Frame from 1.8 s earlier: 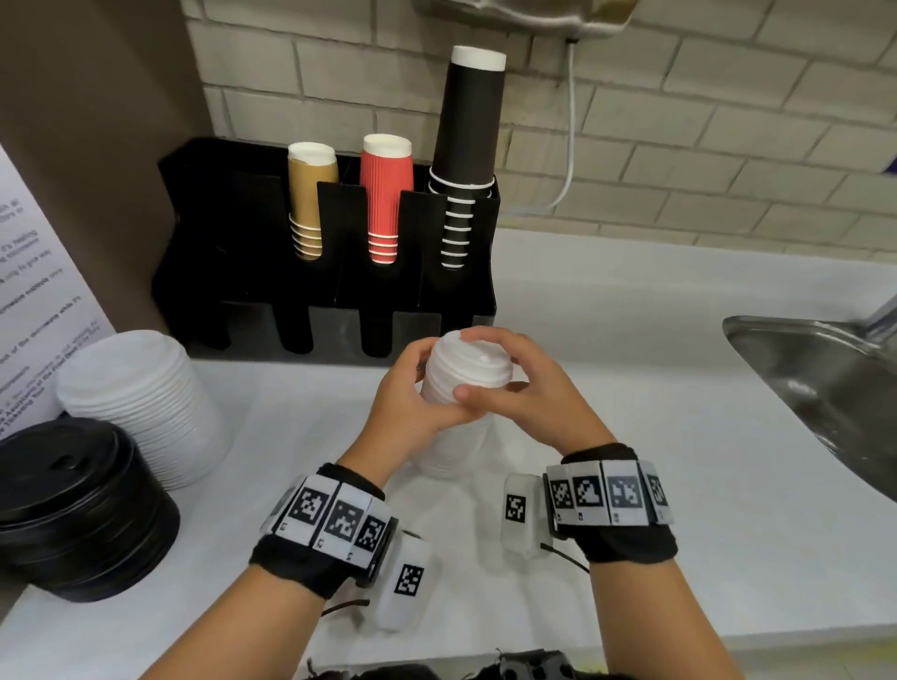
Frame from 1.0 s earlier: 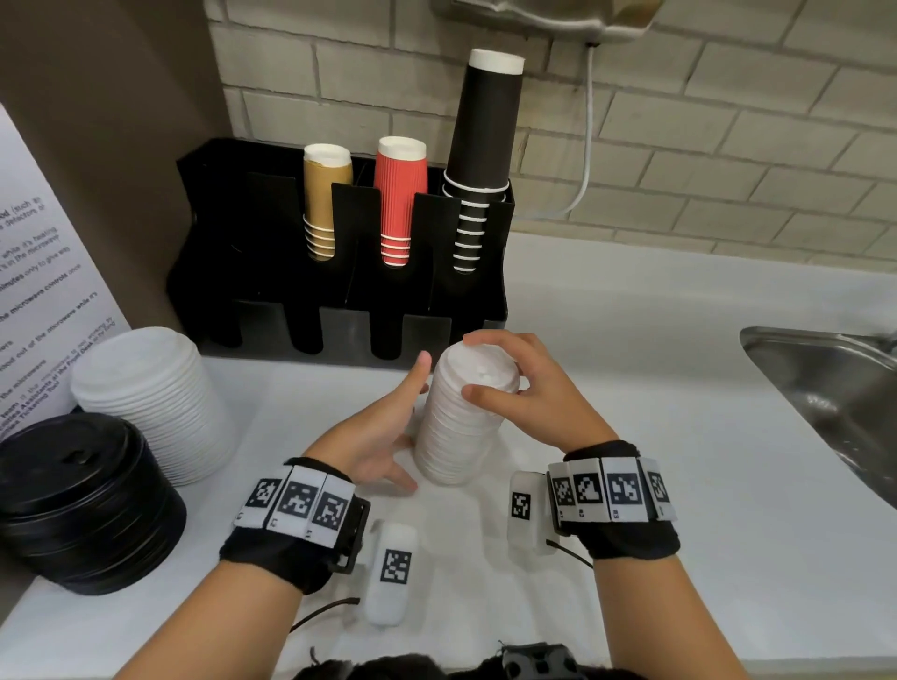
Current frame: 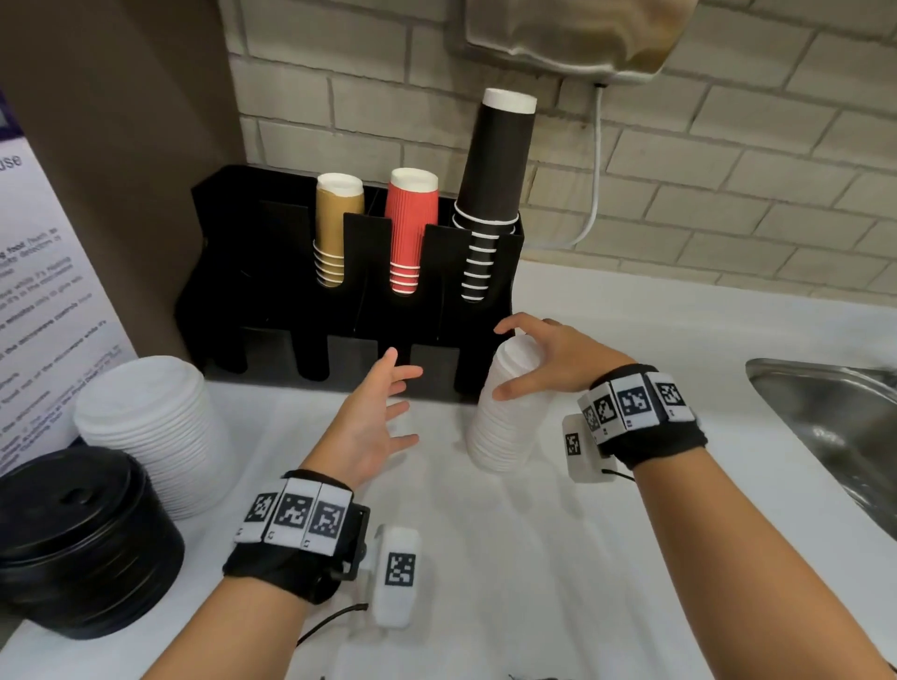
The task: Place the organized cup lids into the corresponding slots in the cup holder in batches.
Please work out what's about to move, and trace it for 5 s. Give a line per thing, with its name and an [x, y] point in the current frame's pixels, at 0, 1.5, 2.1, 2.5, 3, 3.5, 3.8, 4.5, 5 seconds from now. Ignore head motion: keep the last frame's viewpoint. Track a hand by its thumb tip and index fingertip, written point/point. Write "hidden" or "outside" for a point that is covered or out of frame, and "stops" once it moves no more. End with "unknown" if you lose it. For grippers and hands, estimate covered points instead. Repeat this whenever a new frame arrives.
stack of small white lids: [509, 402] [425, 385] stops
small bunch of white lids: hidden [343, 385] [308, 273] [305, 342] [314, 349] stops
small bunch of white lids: hidden hidden hidden hidden hidden hidden [512, 369] [348, 389] [341, 389]
left hand: [394, 351]/[425, 368] [324, 333]/[370, 342] [284, 346]/[308, 354] [291, 361]/[315, 373] [304, 365]/[326, 375] [327, 366]/[347, 374] [332, 369]/[352, 379] [335, 349]/[374, 346] [332, 350]/[366, 343]
right hand: [495, 389]/[495, 332] [313, 421]/[335, 338] [295, 307]/[321, 247] [317, 361]/[315, 321] [326, 284]/[329, 282] [483, 382]/[520, 345] [488, 389]/[522, 348] [338, 418]/[341, 342] [329, 428]/[334, 347]

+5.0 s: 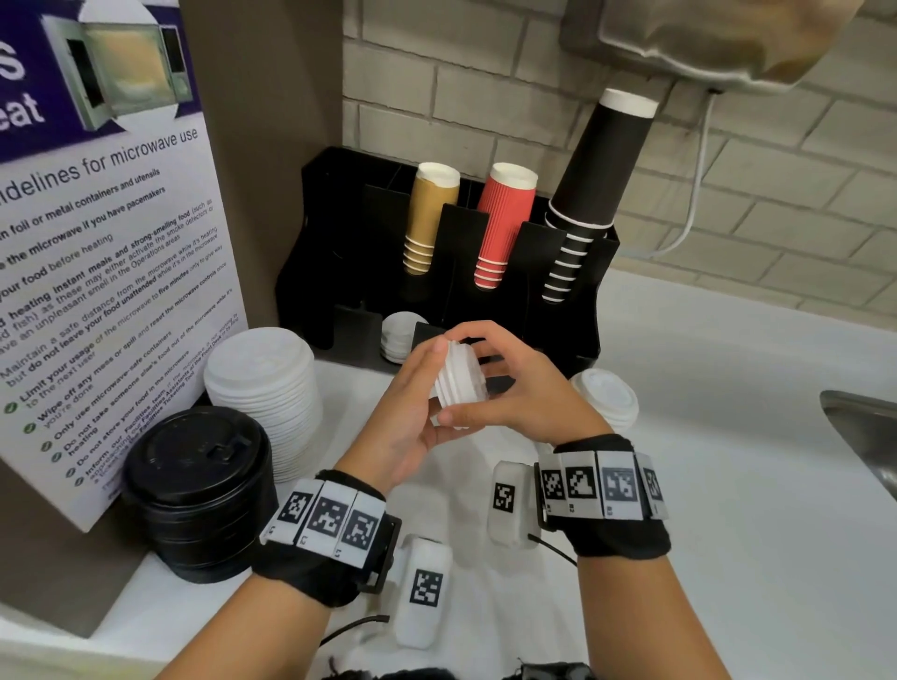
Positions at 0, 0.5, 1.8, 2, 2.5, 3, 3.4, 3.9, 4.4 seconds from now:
small bunch of white lids: [460, 381] [415, 265] [407, 321] [407, 321] [407, 321] [407, 321] [407, 321] [407, 321] hidden
small bunch of white lids: hidden hidden hidden [599, 386] [597, 367] [482, 367] [480, 366] [440, 265] [392, 305]
left hand: [448, 342]/[465, 337] [387, 340]/[410, 348] [423, 368]/[435, 374] [437, 373]/[449, 377] [449, 378]/[457, 375] [496, 406]/[471, 326] [500, 411]/[472, 329] [440, 371]/[431, 354] [433, 385]/[435, 381]
right hand: [439, 417]/[447, 339] [400, 297]/[407, 236] [563, 357]/[591, 339] [564, 393]/[605, 361] [565, 379]/[606, 341] [467, 378]/[471, 328] [466, 395]/[473, 335] [419, 285]/[440, 230] [396, 333]/[397, 281]

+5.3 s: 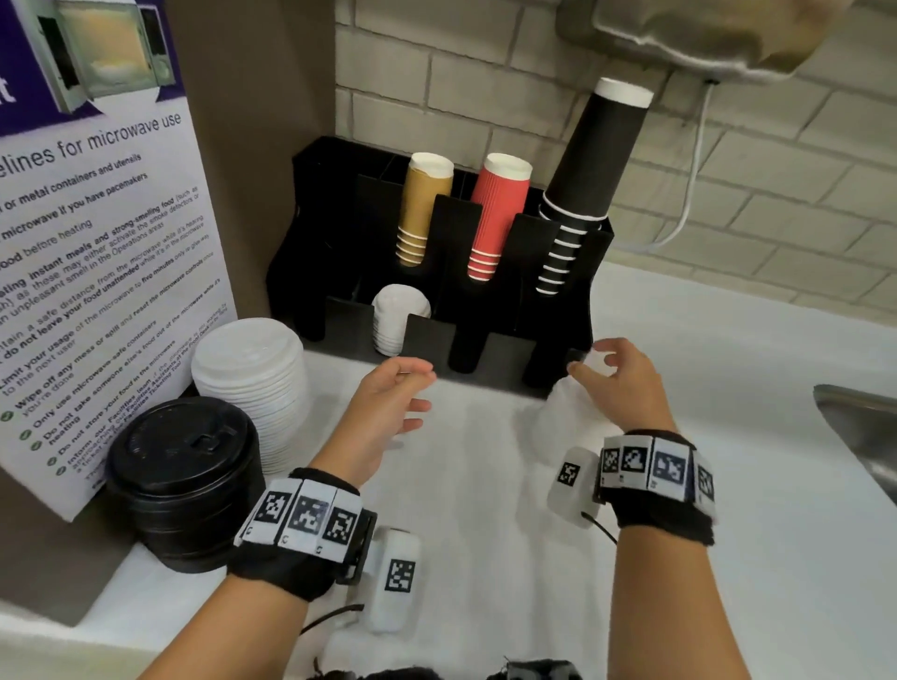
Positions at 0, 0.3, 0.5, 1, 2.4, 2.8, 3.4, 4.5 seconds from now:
small bunch of white lids: hidden [575, 392] [576, 392] [479, 349] [464, 328] [395, 273] [385, 292] [404, 290]
left hand: [428, 372]/[434, 368] [440, 375]/[447, 371] [439, 372]/[446, 369] [497, 393]/[466, 315] [469, 380]/[430, 299] [446, 383]/[443, 369] stops
right hand: [570, 364]/[591, 345] [540, 407]/[584, 370] [547, 405]/[588, 373] [449, 365]/[459, 318] [448, 353]/[454, 287] [394, 308]/[397, 248] [394, 329]/[391, 269] [544, 417]/[582, 388]

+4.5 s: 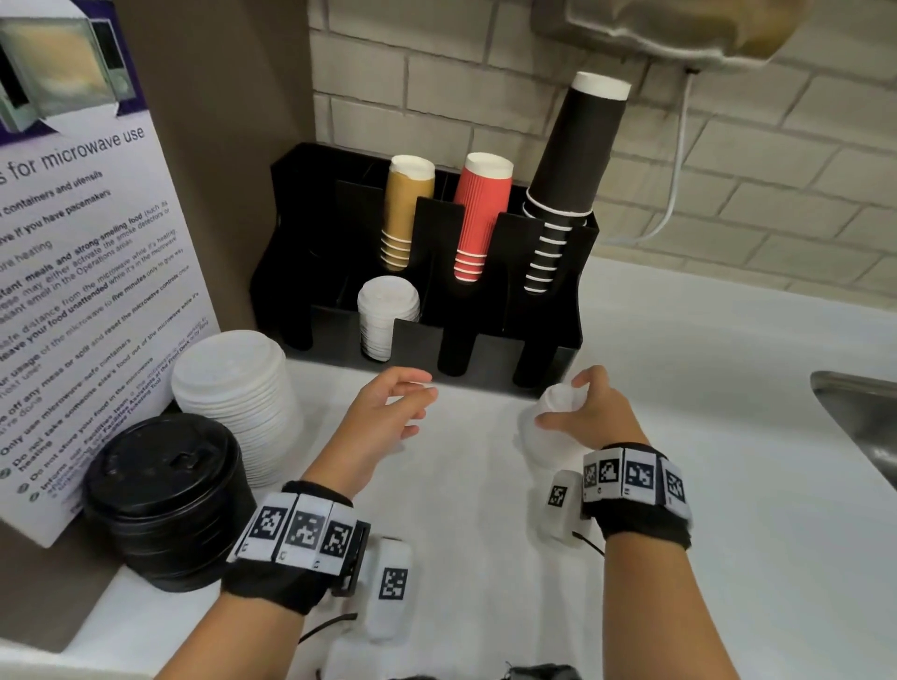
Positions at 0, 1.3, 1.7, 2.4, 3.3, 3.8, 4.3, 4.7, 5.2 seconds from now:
small bunch of white lids: [561, 404] [446, 357] [380, 271] [371, 291] [385, 290] [385, 290] [385, 290] [385, 290] hidden
small bunch of white lids: hidden hidden hidden hidden [553, 417] [476, 369] [454, 368] [450, 366] [395, 259]
left hand: [429, 387]/[432, 377] [465, 408]/[428, 312] [433, 390]/[427, 369] [423, 386]/[418, 366] [431, 384]/[432, 365] [494, 421]/[456, 326] [475, 418]/[443, 327] [470, 414]/[438, 318] [420, 376]/[416, 358]
right hand: [536, 418]/[574, 387] [437, 375]/[440, 317] [380, 300]/[382, 247] [382, 324]/[381, 275] [541, 449]/[556, 397] [457, 403]/[457, 326] [446, 402]/[447, 337] [437, 399]/[440, 335] [379, 291]/[398, 235]

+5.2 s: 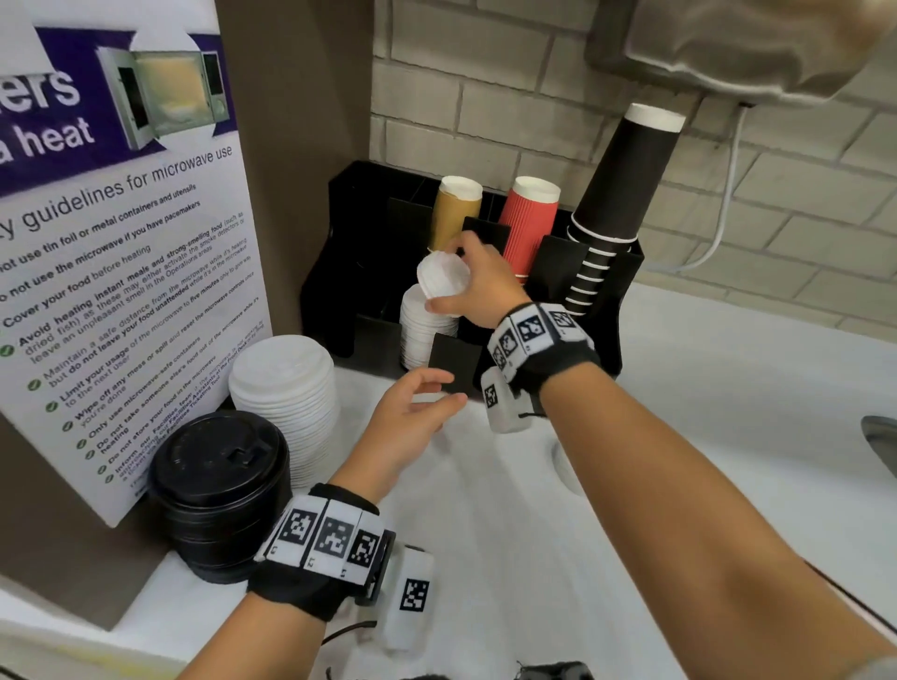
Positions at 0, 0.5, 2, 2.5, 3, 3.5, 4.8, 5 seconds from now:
stack of small white lids: [566, 467] [566, 467] [566, 467] [566, 467] [566, 467] [566, 467] [534, 438] [507, 398]
small bunch of white lids: [443, 276] [416, 294] [430, 290] [430, 290] [430, 290] hidden hidden hidden
small bunch of white lids: hidden hidden [518, 392] [485, 378] [447, 262] [420, 281] [432, 280] [432, 280]
left hand: [462, 392]/[458, 373] [458, 394]/[454, 375] [525, 436]/[498, 347] [507, 428]/[479, 336] [455, 394]/[450, 373] [453, 390]/[449, 371] [496, 422]/[482, 370] [519, 449]/[496, 346]
right hand: [425, 305]/[446, 253] [419, 329]/[423, 276] [499, 425]/[501, 357] [469, 411]/[472, 352] [431, 282]/[447, 247] [426, 315]/[422, 263] [521, 459]/[516, 412] [490, 431]/[485, 362]

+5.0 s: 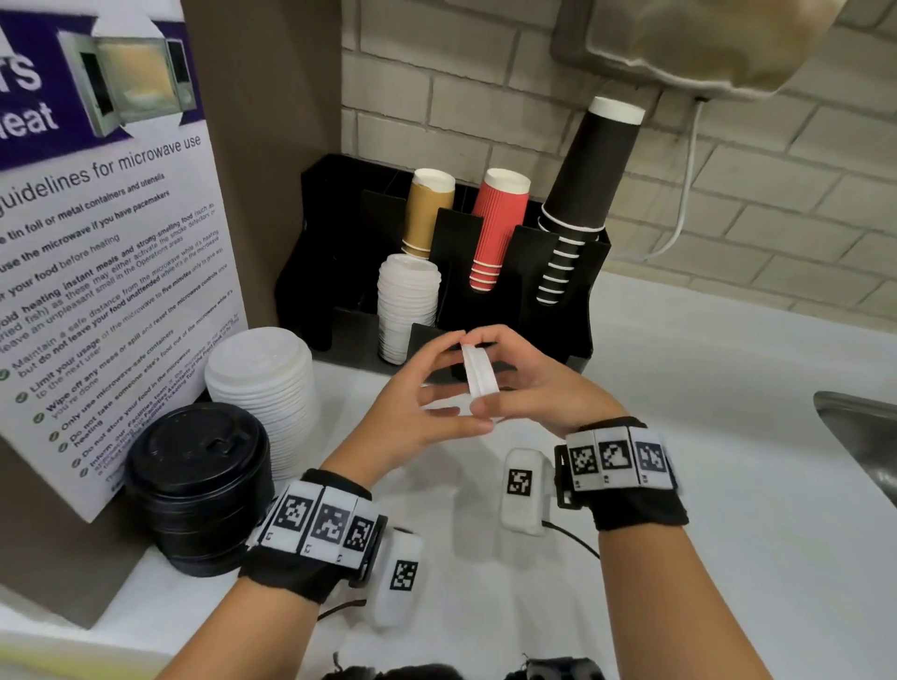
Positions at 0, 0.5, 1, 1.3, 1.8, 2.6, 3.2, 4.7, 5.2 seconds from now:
stack of small white lids: [481, 379] [468, 371] [462, 367] [451, 356] [433, 252] [393, 267] [390, 266] [404, 268] [404, 268]
stack of black lids: [200, 487] [200, 487] [200, 487] [200, 487] [200, 487] [200, 487] [200, 487] [295, 494] [389, 429]
left hand: [494, 428]/[470, 332] [476, 409]/[464, 320] [473, 408]/[457, 314] [468, 404]/[446, 312] [446, 393]/[428, 339] [446, 393]/[443, 366] [446, 391]/[442, 364] [272, 525]/[295, 426] [394, 443]/[419, 362]
right hand: [466, 413]/[459, 347] [465, 390]/[449, 325] [455, 393]/[447, 323] [442, 390]/[441, 319] [415, 268]/[431, 223] [393, 279]/[376, 243] [409, 300]/[372, 253] [306, 550]/[292, 468] [402, 452]/[396, 383]

